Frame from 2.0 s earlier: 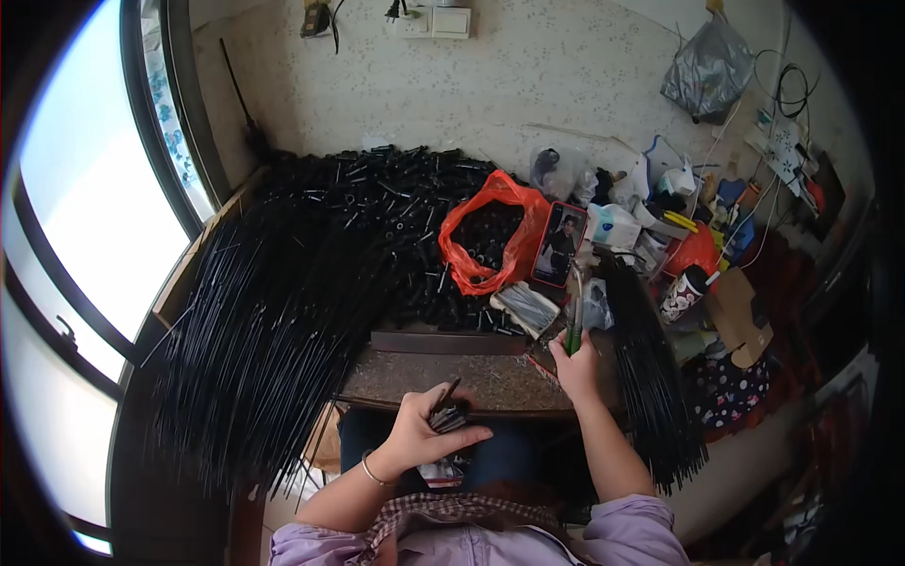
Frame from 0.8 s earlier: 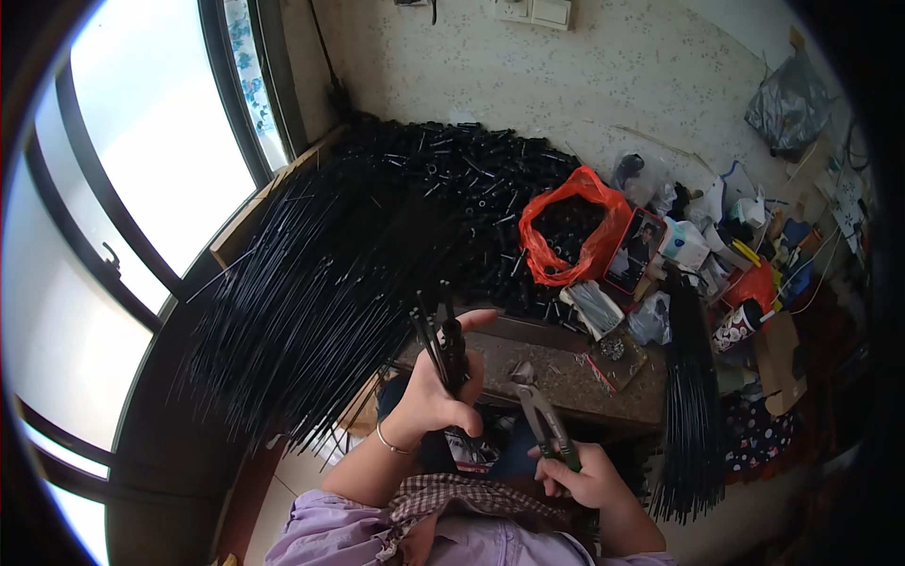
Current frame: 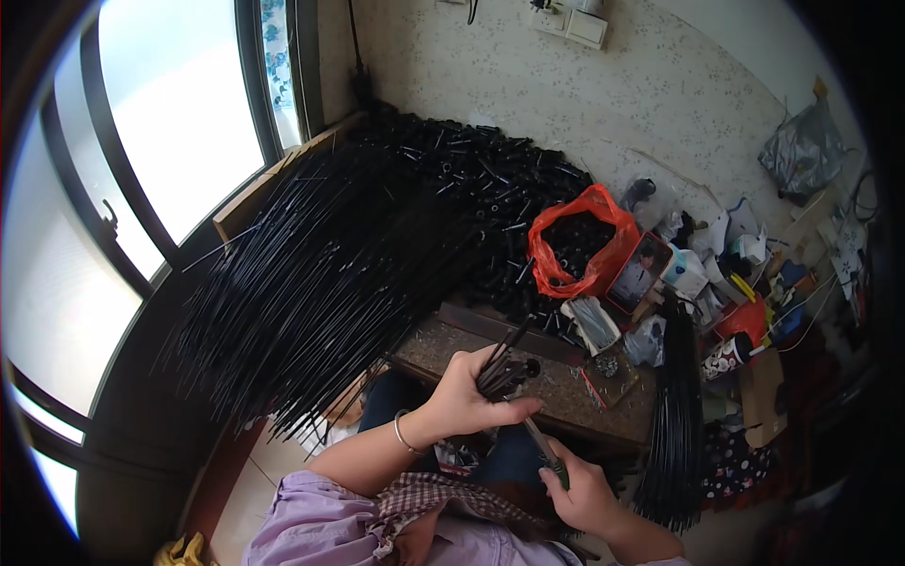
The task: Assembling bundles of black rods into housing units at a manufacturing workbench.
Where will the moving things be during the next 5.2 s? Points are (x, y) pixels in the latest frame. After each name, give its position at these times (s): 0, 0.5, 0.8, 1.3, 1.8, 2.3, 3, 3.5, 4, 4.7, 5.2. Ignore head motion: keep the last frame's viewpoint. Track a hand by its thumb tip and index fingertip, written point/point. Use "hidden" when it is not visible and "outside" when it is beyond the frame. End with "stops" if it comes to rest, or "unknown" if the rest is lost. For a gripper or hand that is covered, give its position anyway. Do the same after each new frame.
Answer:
green-handled pincers: (544, 447) (532, 446) (563, 387) (579, 397) (589, 391) stops
bundle of black ribs with hub: (505, 374) (494, 372) (482, 366) (371, 348) (587, 450) (529, 425) (563, 391) (575, 388) (526, 409) (520, 437) (537, 422)
small black plastic cap: hidden hidden hidden hidden hidden hidden hidden (560, 231) (560, 375) (545, 421) (577, 395)
left hand: (537, 408)/(521, 382) (540, 407)/(516, 378) (516, 389)/(504, 367) (292, 281)/(316, 306) (476, 426)/(494, 443) (550, 409)/(553, 401) (575, 287)/(575, 276) (560, 234)/(564, 232) (549, 374)/(566, 359) (536, 416)/(548, 410) (539, 394)/(532, 383)
right hand: (544, 473)/(548, 435) (519, 479)/(525, 442) (564, 416)/(580, 405) (575, 419)/(595, 401) (740, 471)/(717, 436) (573, 415)/(571, 397) (611, 362)/(608, 355) (614, 367)/(611, 358) (563, 402)/(561, 390) (553, 432)/(560, 410) (575, 410)/(574, 386)

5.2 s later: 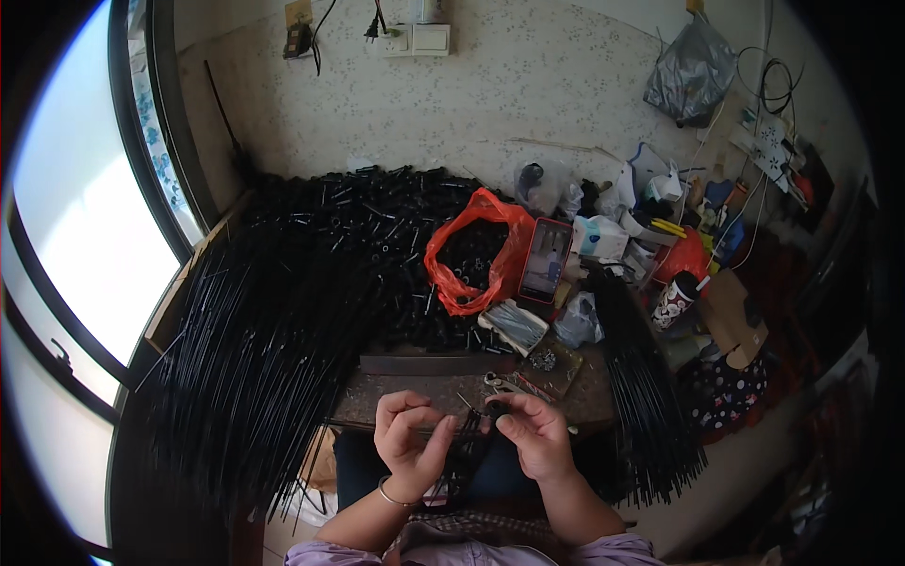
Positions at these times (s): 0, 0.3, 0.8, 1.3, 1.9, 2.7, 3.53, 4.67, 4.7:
green-handled pincers: (518, 393) (518, 393) (518, 393) (518, 393) (518, 393) (500, 416) (454, 468) (478, 447) (477, 457)
bundle of black ribs with hub: (464, 446) (467, 450) (461, 462) (463, 447) (442, 449) (430, 434) (396, 441) (395, 435) (397, 433)
small black plastic cap: (496, 409) (487, 410) (483, 430) (470, 432) (440, 427) (433, 416) (390, 420) stops
left hand: (456, 419)/(442, 413) (476, 425)/(469, 418) (477, 443)/(465, 421) (477, 443)/(476, 419) (436, 428)/(457, 427) (427, 401)/(470, 403) (417, 418)/(431, 395) (444, 449)/(426, 395) (440, 449)/(426, 396)
right hand: (498, 423)/(492, 401) (494, 423)/(494, 398) (488, 440)/(492, 419) (474, 444)/(484, 409) (463, 440)/(475, 416) (511, 450)/(505, 439) (474, 510)/(469, 486) (502, 481)/(508, 456) (502, 493)/(502, 471)

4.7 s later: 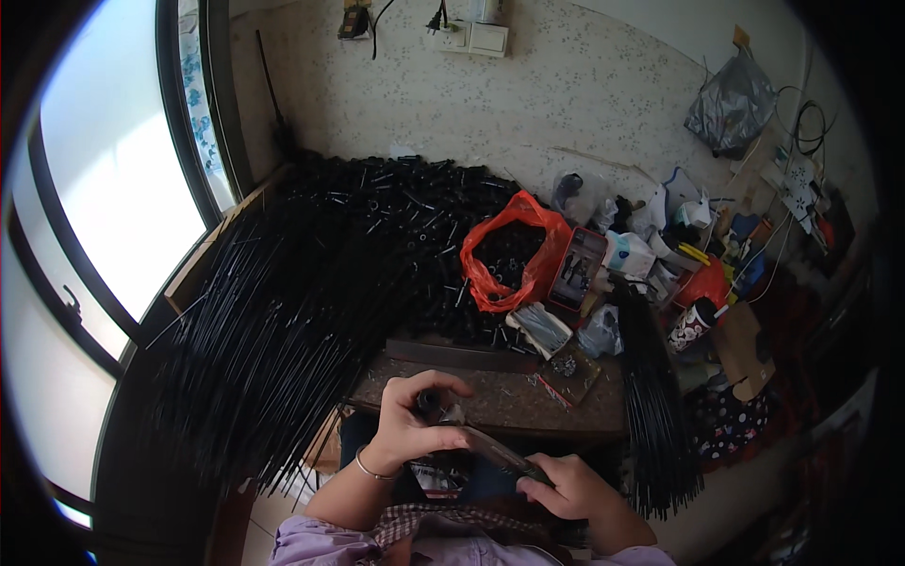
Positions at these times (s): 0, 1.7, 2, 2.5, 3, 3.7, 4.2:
green-handled pincers: (498, 453) (543, 347) (540, 347) (575, 338) (585, 385) (548, 381) (505, 468)
bundle of black ribs with hub: (431, 419) (444, 412) (441, 407) (456, 432) (486, 443) (443, 437) (445, 426)
small black plastic cap: (427, 402) (443, 401) (440, 397) (455, 422) (490, 431) (446, 419) (446, 409)
left hand: (476, 438)/(464, 385) (486, 413)/(473, 378) (486, 408)/(473, 377) (499, 435)/(493, 403) (536, 455)/(523, 391) (495, 449)/(488, 375) (490, 426)/(478, 405)
right hand: (518, 491)/(520, 469) (570, 373)/(579, 362) (561, 377)/(565, 360) (572, 366)/(584, 355) (516, 434)/(530, 418) (520, 443)/(519, 439) (517, 497)/(491, 475)

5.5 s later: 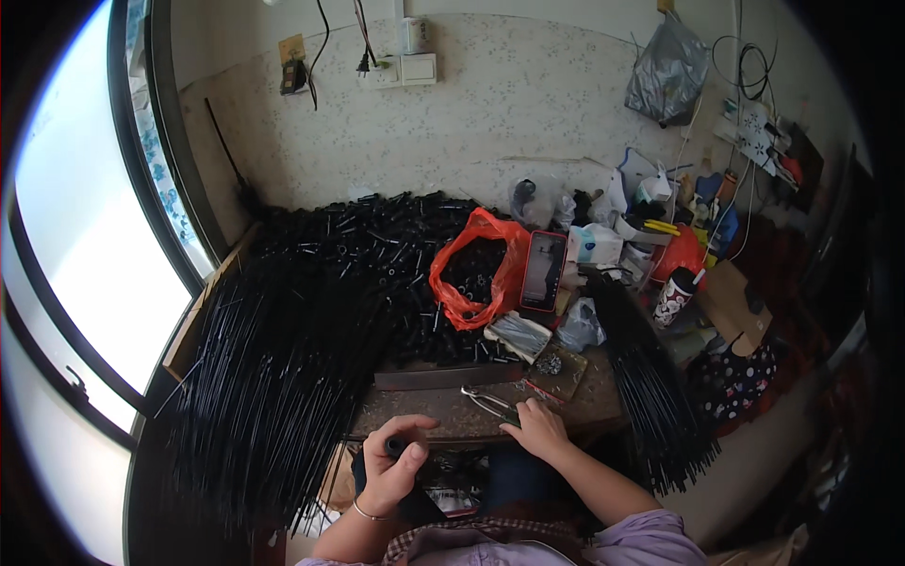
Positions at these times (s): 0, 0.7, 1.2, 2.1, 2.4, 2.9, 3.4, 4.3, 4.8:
bundle of black ribs with hub: (399, 456) (549, 294) (646, 379) hidden hidden hidden hidden hidden hidden
small black plastic cap: (394, 446) (481, 170) hidden hidden hidden hidden hidden hidden hidden
patterned tumbler with lid and straw: (674, 297) (674, 297) (674, 297) (672, 299) (686, 306) (613, 416) (511, 468) (508, 461) (503, 463)
left hand: (423, 447)/(429, 420) (420, 375)/(425, 331) (437, 405)/(432, 391) (436, 406)/(430, 391) (437, 409)/(428, 400) (439, 397)/(430, 391) stops
right hand: (503, 427)/(523, 412) (582, 409)/(589, 368) (643, 360)/(653, 344) (665, 299)/(690, 291) (681, 301)/(702, 293) (598, 451)/(609, 387) (514, 504)/(532, 451) (511, 502)/(529, 444) (501, 507)/(523, 439)

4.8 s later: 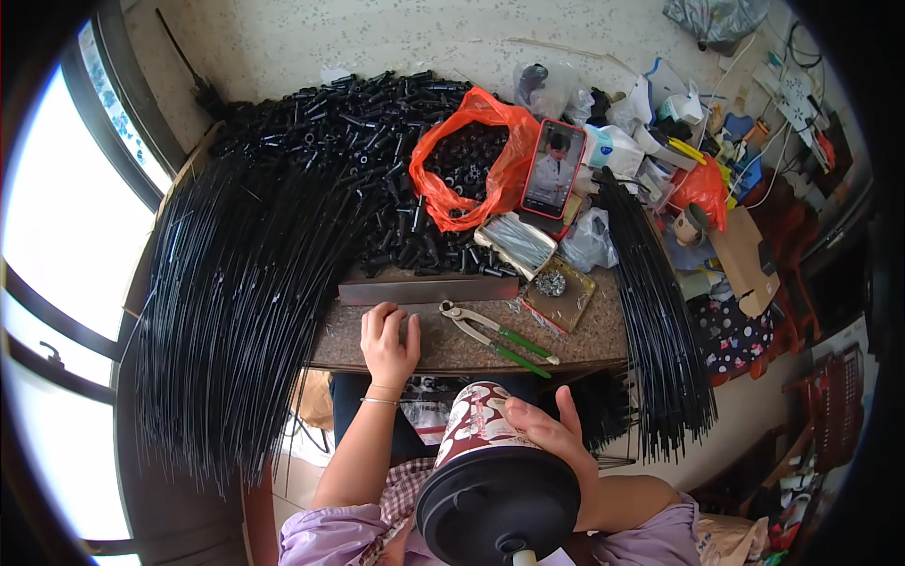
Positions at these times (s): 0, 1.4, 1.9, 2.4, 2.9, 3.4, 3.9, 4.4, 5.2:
patterned tumbler with lid and straw: (493, 471) (487, 467) (486, 467) (485, 462) (480, 475) (668, 266) (693, 238) (703, 233) (694, 232)
right hand: (484, 500)/(523, 421) (481, 500)/(513, 418) (482, 499)/(515, 419) (480, 494)/(516, 413) (475, 506)/(512, 420) (666, 297)/(679, 233) (687, 225)/(711, 231) (712, 233)/(727, 233) (517, 439)/(541, 419)

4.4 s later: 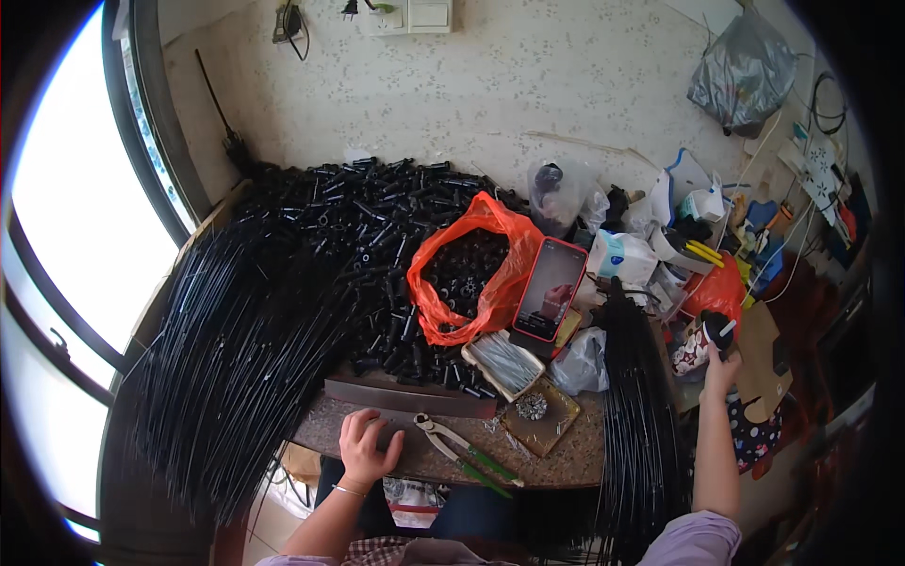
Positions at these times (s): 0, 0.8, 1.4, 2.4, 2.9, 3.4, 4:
bundle of loose black ribs: hidden hidden (238, 356) (239, 203) (255, 161) (355, 317) (380, 343)
left hand: (397, 433)/(386, 423) (245, 388)/(244, 387) (249, 380)/(239, 378) (257, 219)/(259, 234) (267, 189)/(275, 206) (390, 367)/(393, 354) (391, 414)/(399, 423)
right hand: (712, 344)/(730, 342) (486, 535)/(514, 519) (446, 459)/(437, 442) (473, 458)/(468, 443) (495, 456)/(493, 441) (400, 479)/(415, 443) (418, 478)/(410, 482)

